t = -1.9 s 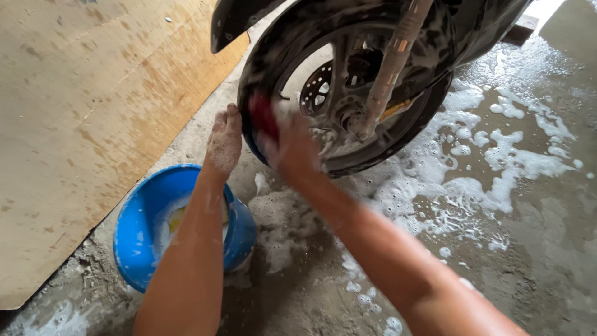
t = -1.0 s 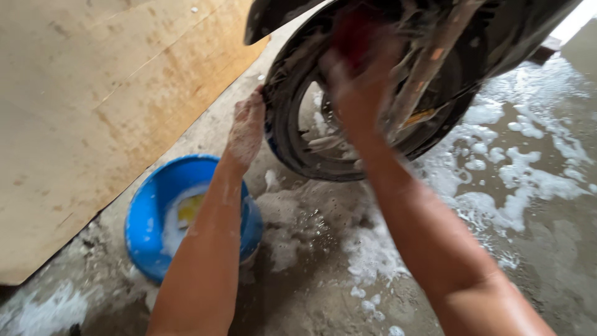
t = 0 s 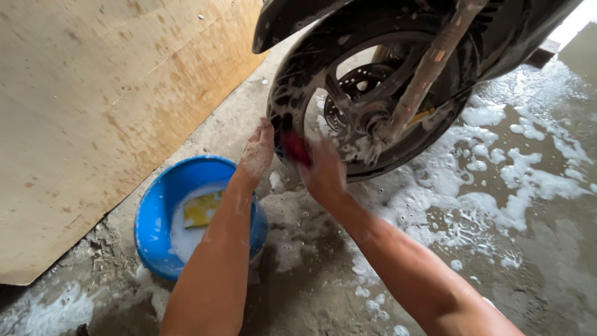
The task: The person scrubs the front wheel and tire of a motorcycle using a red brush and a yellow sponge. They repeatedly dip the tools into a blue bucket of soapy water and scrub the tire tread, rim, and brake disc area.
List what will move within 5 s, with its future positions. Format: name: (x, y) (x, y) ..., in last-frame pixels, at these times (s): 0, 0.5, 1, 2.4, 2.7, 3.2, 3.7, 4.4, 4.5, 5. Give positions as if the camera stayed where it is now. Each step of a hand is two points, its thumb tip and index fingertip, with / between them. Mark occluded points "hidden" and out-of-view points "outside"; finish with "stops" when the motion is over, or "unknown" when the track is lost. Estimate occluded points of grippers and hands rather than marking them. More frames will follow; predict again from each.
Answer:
red scrub brush: (296, 147) (329, 74) (322, 183) (330, 192) (321, 166) (395, 57) (328, 191) (376, 53) (346, 85) (327, 183)
motorcycle front wheel: (372, 90) (376, 93) (377, 97) (372, 108) (376, 108) (368, 102) (385, 104) (369, 97) (373, 95) (383, 102)
left hand: (266, 116)/(266, 122) (270, 122)/(271, 123) (287, 111)/(264, 109) (275, 124)/(275, 119) (287, 122)/(287, 110) (270, 144)/(280, 147) (299, 101)/(289, 89) (263, 131)/(276, 138) (261, 113)/(268, 107) (304, 108)/(289, 93)
right hand: (297, 160)/(308, 129) (317, 94)/(337, 71) (314, 194)/(332, 166) (325, 204)/(337, 178) (306, 174)/(326, 146) (391, 45)/(422, 25) (321, 200)/(333, 176) (363, 62)/(406, 44) (331, 97)/(375, 74) (320, 192)/(333, 171)

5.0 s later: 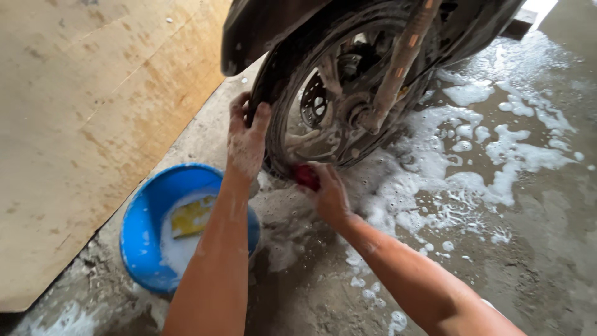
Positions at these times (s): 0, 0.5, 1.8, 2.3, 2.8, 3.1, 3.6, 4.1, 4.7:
red scrub brush: (306, 175) (362, 43) (331, 63) (309, 177) (353, 51) (340, 44) (311, 181) (348, 43) (303, 184)
motorcycle front wheel: (343, 88) (341, 92) (344, 89) (348, 86) (343, 90) (337, 87) (341, 88) (334, 97) (334, 100)
left hand: (266, 104)/(251, 91) (246, 157)/(250, 146) (244, 144)/(248, 140) (276, 82)/(260, 68) (241, 137)/(253, 129) (247, 151)/(258, 142) (270, 92)/(259, 78) (247, 158)/(254, 152) (250, 170)/(258, 161)
right hand: (300, 185)/(310, 162) (372, 12)/outside (332, 46)/(347, 36) (297, 184)/(308, 162) (356, 33)/(387, 13) (336, 37)/(358, 29) (300, 188)/(313, 167) (358, 17)/(382, 2) (294, 187)/(305, 168)

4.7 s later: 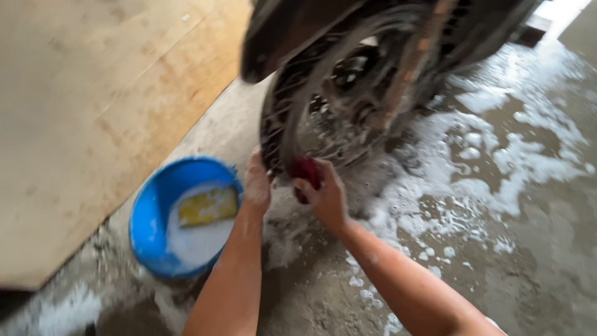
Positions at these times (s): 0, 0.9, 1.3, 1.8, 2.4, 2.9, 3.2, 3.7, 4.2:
red scrub brush: (305, 175) (202, 188) hidden hidden hidden hidden hidden hidden hidden
motorcycle front wheel: (345, 91) (330, 105) stops
left hand: (252, 155)/(262, 147) (209, 205)/(205, 193) (212, 210)/(213, 206) (241, 148)/(241, 139) (352, 203)/(357, 175) (415, 221)/(416, 215) (390, 183)/(413, 187) (323, 150)/(330, 164) (391, 211)/(396, 181)
right hand: (296, 178)/(309, 160) (206, 197)/(203, 176) (229, 214)/(226, 212) (234, 205)/(234, 203) (346, 176)/(340, 175) (374, 143)/(365, 143) (374, 121)/(364, 119) (340, 183)/(327, 158) (378, 183)/(377, 178)

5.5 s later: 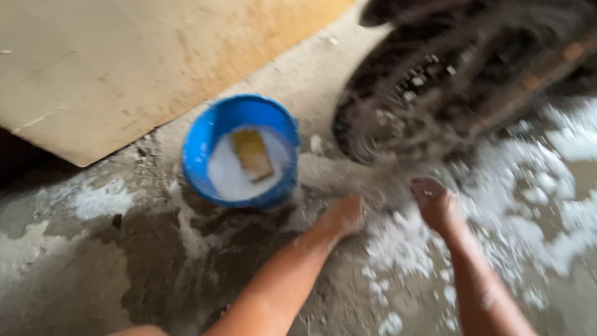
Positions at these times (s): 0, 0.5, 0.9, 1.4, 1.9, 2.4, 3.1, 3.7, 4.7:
thin black-handled brush: hidden hidden hidden hidden hidden hidden (414, 188) (381, 190) (377, 195)
motorcycle front wheel: (438, 89) (438, 89) (438, 89) (438, 89) (438, 89) (438, 89) (438, 89) (466, 115) (474, 116)
left hand: (357, 217)/(353, 216) (358, 228)/(356, 227) (347, 234)/(347, 233) (347, 230)/(347, 230) (347, 227)/(348, 227) (343, 192)/(343, 191) (388, 187)/(387, 190) (365, 156)/(344, 137) (371, 151)/(346, 137)
right hand: (406, 184)/(408, 184) (220, 186)/(227, 179) (250, 204)/(256, 200) (239, 191)/(246, 186) (239, 209)/(247, 204) (303, 155)/(296, 152) (403, 191)/(395, 193) (369, 197)/(363, 199) (364, 204)/(363, 202)

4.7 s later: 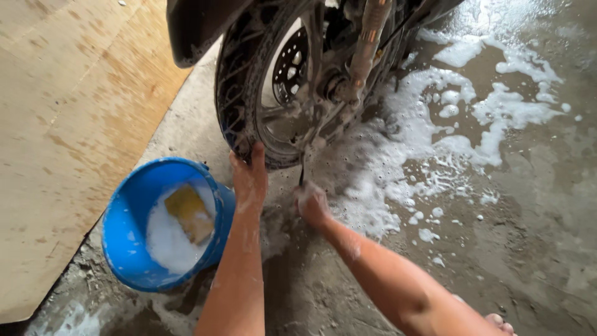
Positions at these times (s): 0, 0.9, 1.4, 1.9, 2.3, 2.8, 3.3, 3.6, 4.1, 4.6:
thin black-handled brush: (302, 171) (293, 163) (301, 168) (313, 166) (278, 165) (270, 175) (278, 167) (320, 158) (319, 145) (278, 168)
motorcycle front wheel: (311, 70) (301, 61) (305, 70) (310, 71) (309, 73) (309, 76) (311, 79) (311, 81) (307, 77) (309, 67)
left hand: (258, 144)/(237, 141) (257, 145)/(249, 149) (249, 141)/(225, 132) (253, 146)/(231, 134) (253, 142)/(228, 133) (255, 146)/(234, 138) (256, 146)/(236, 134) (256, 146)/(235, 133) (255, 147)/(234, 138) (257, 146)/(243, 138)
right hand: (295, 185)/(294, 184) (291, 191)/(289, 187) (300, 189)/(300, 192) (307, 193)/(309, 197) (278, 167)/(268, 178) (265, 178)/(251, 194) (273, 185)/(269, 185) (324, 187)/(321, 194) (322, 168)/(323, 169) (271, 179)/(263, 189)

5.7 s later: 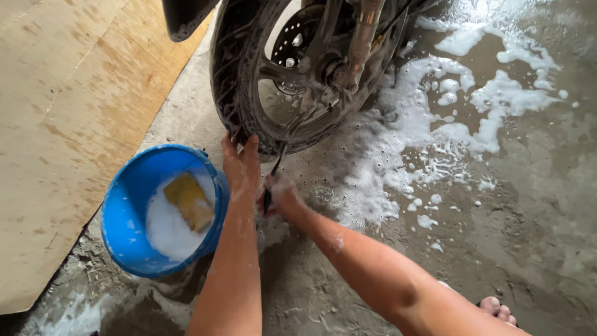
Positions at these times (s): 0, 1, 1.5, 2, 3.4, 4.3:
thin black-handled brush: (276, 166) (289, 159) (274, 146) (268, 163) (290, 150) (290, 161)
left hand: (253, 136)/(237, 126) (258, 139)/(246, 129) (245, 125)/(225, 113) (249, 129)/(234, 119) (251, 129)/(234, 117) (252, 122)/(232, 109)
right hand: (272, 171)/(268, 180) (294, 185)/(288, 174) (279, 158)/(277, 165) (270, 170)/(266, 177) (283, 170)/(284, 168) (286, 167)/(276, 176)

